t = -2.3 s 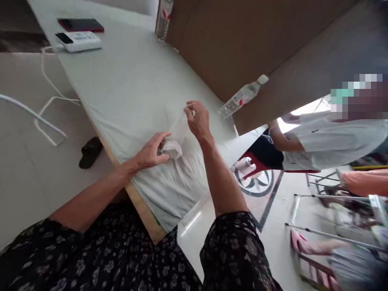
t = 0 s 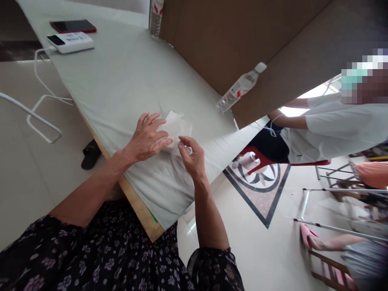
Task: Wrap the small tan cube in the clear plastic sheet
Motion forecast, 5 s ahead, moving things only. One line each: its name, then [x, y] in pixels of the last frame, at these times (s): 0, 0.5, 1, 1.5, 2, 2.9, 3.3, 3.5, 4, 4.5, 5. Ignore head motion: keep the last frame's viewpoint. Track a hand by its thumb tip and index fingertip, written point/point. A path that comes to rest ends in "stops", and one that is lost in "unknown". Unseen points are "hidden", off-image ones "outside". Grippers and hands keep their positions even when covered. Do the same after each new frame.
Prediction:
small tan cube with red mark: hidden [169, 144] [185, 141] [208, 143] [208, 143] [179, 144] [167, 147] stops
clear plastic sheet: [176, 135] [170, 137] [166, 140] [166, 140] [166, 140] [166, 140] [166, 140] [166, 140] [166, 140] [168, 139] [170, 133]
left hand: [170, 140]/[169, 140] [150, 143]/[144, 142] [147, 156]/[147, 141] [148, 156]/[146, 141] [163, 158]/[167, 148] [160, 165]/[160, 135] [160, 164]/[163, 136] [158, 165]/[163, 138] [147, 172]/[155, 150] [157, 164]/[162, 155] [168, 143]/[166, 144]
right hand: [180, 146]/[176, 139] [165, 174]/[162, 175] [181, 145]/[186, 132] [174, 154]/[176, 142] [164, 166]/[166, 152] [172, 148]/[173, 132] [166, 153]/[168, 139] [165, 152]/[167, 140] [168, 172]/[170, 156] [175, 160]/[172, 162] [176, 145]/[177, 149]

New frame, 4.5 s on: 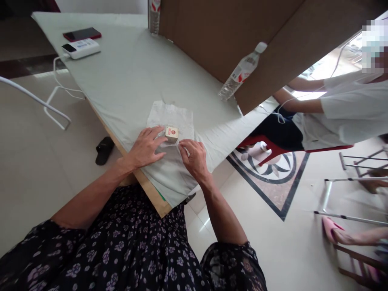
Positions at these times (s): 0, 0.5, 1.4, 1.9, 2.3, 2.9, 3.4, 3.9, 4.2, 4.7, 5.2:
clear plastic sheet: [172, 127] [173, 122] [172, 123] [172, 124] [171, 124] [169, 124] [172, 123] [174, 123] [177, 123] [180, 129] [179, 128]
left hand: [163, 151]/[167, 142] [172, 130]/[170, 132] [171, 131]/[168, 134] [173, 133]/[168, 134] [154, 130]/[156, 126] [154, 132]/[145, 125] [158, 132]/[148, 135] [164, 130]/[160, 130] [165, 132]/[167, 132] [170, 138]/[172, 138] [169, 141]/[172, 138]
right hand: [179, 146]/[176, 148] [180, 132]/[180, 136] [180, 131]/[180, 136] [183, 134]/[180, 135] [168, 141]/[166, 136] [166, 139]/[165, 136] [165, 140]/[165, 137] [165, 138]/[165, 134] [167, 142]/[167, 139] [191, 142]/[200, 132] [185, 139]/[198, 133]

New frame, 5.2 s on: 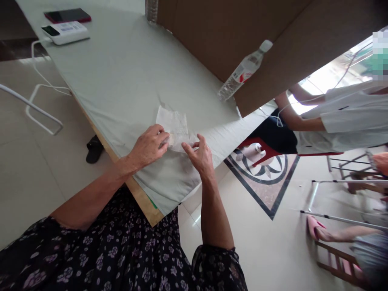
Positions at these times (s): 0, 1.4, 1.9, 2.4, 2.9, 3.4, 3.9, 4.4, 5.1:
clear plastic sheet: [174, 129] [171, 125] [167, 126] [166, 127] [168, 126] [167, 121] [168, 122] [171, 125] [169, 142]
left hand: [164, 143]/[167, 140] [166, 141]/[170, 136] [166, 141]/[168, 135] [166, 139]/[163, 135] [168, 142]/[165, 139] [170, 141]/[175, 137] [170, 141]/[173, 137] [169, 141]/[174, 136] [167, 143]/[165, 132]
right hand: [181, 142]/[194, 134] [172, 134]/[180, 120] [172, 138]/[170, 123] [171, 146]/[167, 125] [180, 135]/[178, 121] [176, 131]/[172, 123] [167, 120]/[174, 121] [172, 117]/[171, 117] [169, 142]/[165, 142]

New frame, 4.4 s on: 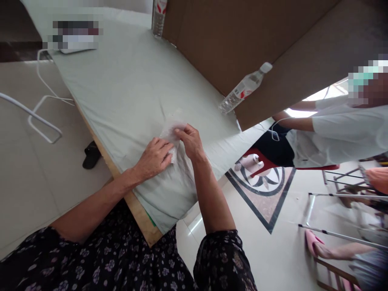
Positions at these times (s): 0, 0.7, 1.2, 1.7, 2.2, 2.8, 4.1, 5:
clear plastic sheet: [172, 137] [170, 154] [167, 158] [167, 157] stops
left hand: [170, 153]/[175, 148] [168, 154]/[167, 144] [158, 160]/[165, 150] [167, 150]/[153, 154] [165, 157]/[166, 137] [166, 154]/[169, 138] [164, 154]/[168, 138] [163, 147]/[166, 144]
right hand: [174, 129]/[173, 129] [170, 155]/[166, 155] [169, 163]/[163, 154] [169, 148]/[168, 150] [174, 152]/[173, 146] [171, 155]/[173, 141] [168, 137]/[170, 130] [172, 158]/[169, 155]

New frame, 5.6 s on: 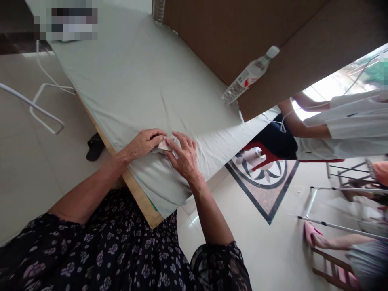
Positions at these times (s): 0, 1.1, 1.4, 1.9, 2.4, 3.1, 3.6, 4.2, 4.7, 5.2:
small tan cube with red mark: [164, 145] [170, 136] [169, 136] [167, 134] [169, 137] [168, 145] [169, 146] [171, 141] stops
clear plastic sheet: [164, 145] [170, 136] [169, 136] [167, 133] [173, 131] [174, 133] [178, 132] [178, 133] [173, 129] [177, 130]
left hand: [165, 137]/[168, 138] [162, 142]/[168, 118] [164, 142]/[167, 120] [169, 137]/[169, 125] [170, 147]/[173, 123] [168, 141]/[169, 127] [170, 140]/[168, 132] [149, 128]/[148, 128] [149, 128]/[152, 121] [160, 128]/[159, 131]
right hand: [165, 151]/[164, 140] [177, 139]/[177, 130] [175, 137]/[173, 133] [172, 132]/[169, 134] [183, 107]/[178, 108] [189, 118]/[189, 121] [188, 131]/[186, 135] [200, 132]/[199, 132] [178, 132]/[174, 131] [177, 137]/[177, 136]

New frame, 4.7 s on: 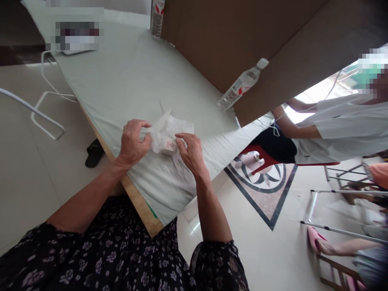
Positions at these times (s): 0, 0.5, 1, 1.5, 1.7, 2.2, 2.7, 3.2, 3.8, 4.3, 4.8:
small tan cube with red mark: [169, 145] [169, 145] [169, 145] [169, 145] [169, 146] [209, 149] [207, 149] [207, 149] [205, 147] [169, 142] [170, 143]
clear plastic sheet: [172, 135] [175, 137] [175, 140] [173, 144] [173, 140] [169, 142] stops
left hand: [147, 135]/[151, 128] [158, 134]/[157, 137] [162, 146]/[155, 152] [155, 154]/[152, 155] [157, 156]/[160, 150] [161, 156]/[159, 146] [155, 155]/[153, 141] [164, 155]/[166, 144] [162, 157]/[164, 135] stops
right hand: [176, 138]/[172, 137] [175, 143]/[175, 141] [174, 156]/[172, 158] [175, 159]/[174, 155] [167, 153]/[168, 141] [206, 149]/[212, 140] [168, 154]/[171, 142] [169, 155]/[171, 143] [198, 148]/[205, 141] [168, 150]/[170, 137] [168, 150]/[170, 136]

